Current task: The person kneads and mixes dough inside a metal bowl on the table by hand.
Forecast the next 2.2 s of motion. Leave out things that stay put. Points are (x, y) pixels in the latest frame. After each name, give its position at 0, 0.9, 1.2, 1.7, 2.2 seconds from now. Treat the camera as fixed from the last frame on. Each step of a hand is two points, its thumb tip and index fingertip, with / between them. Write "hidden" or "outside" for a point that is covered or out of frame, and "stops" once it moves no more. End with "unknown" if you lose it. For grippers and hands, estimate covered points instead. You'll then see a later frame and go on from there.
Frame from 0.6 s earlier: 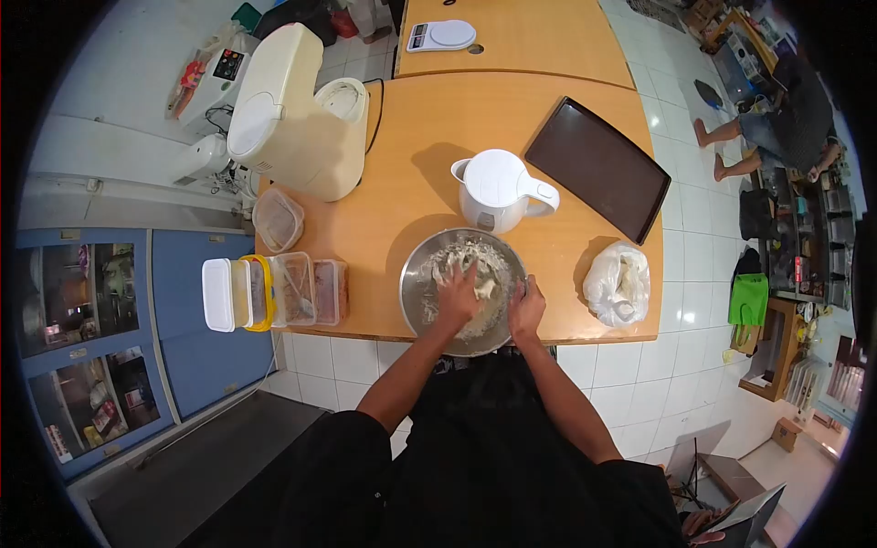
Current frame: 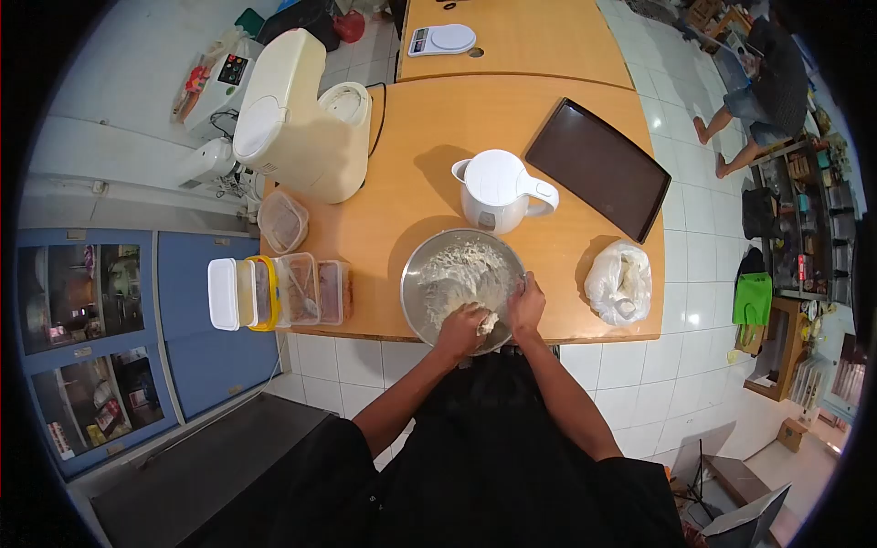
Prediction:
lump of pale dough: (480, 321) (477, 320) (478, 318) (469, 301) (464, 299)
left hand: (483, 335)/(489, 311) (487, 330)/(481, 309) (495, 343)/(488, 310) (466, 316)/(462, 286) (465, 311)/(464, 282)
right hand: (520, 282)/(523, 278) (519, 281)/(523, 279) (518, 284)/(523, 281) (516, 276)/(525, 266) (558, 199)/(533, 189)

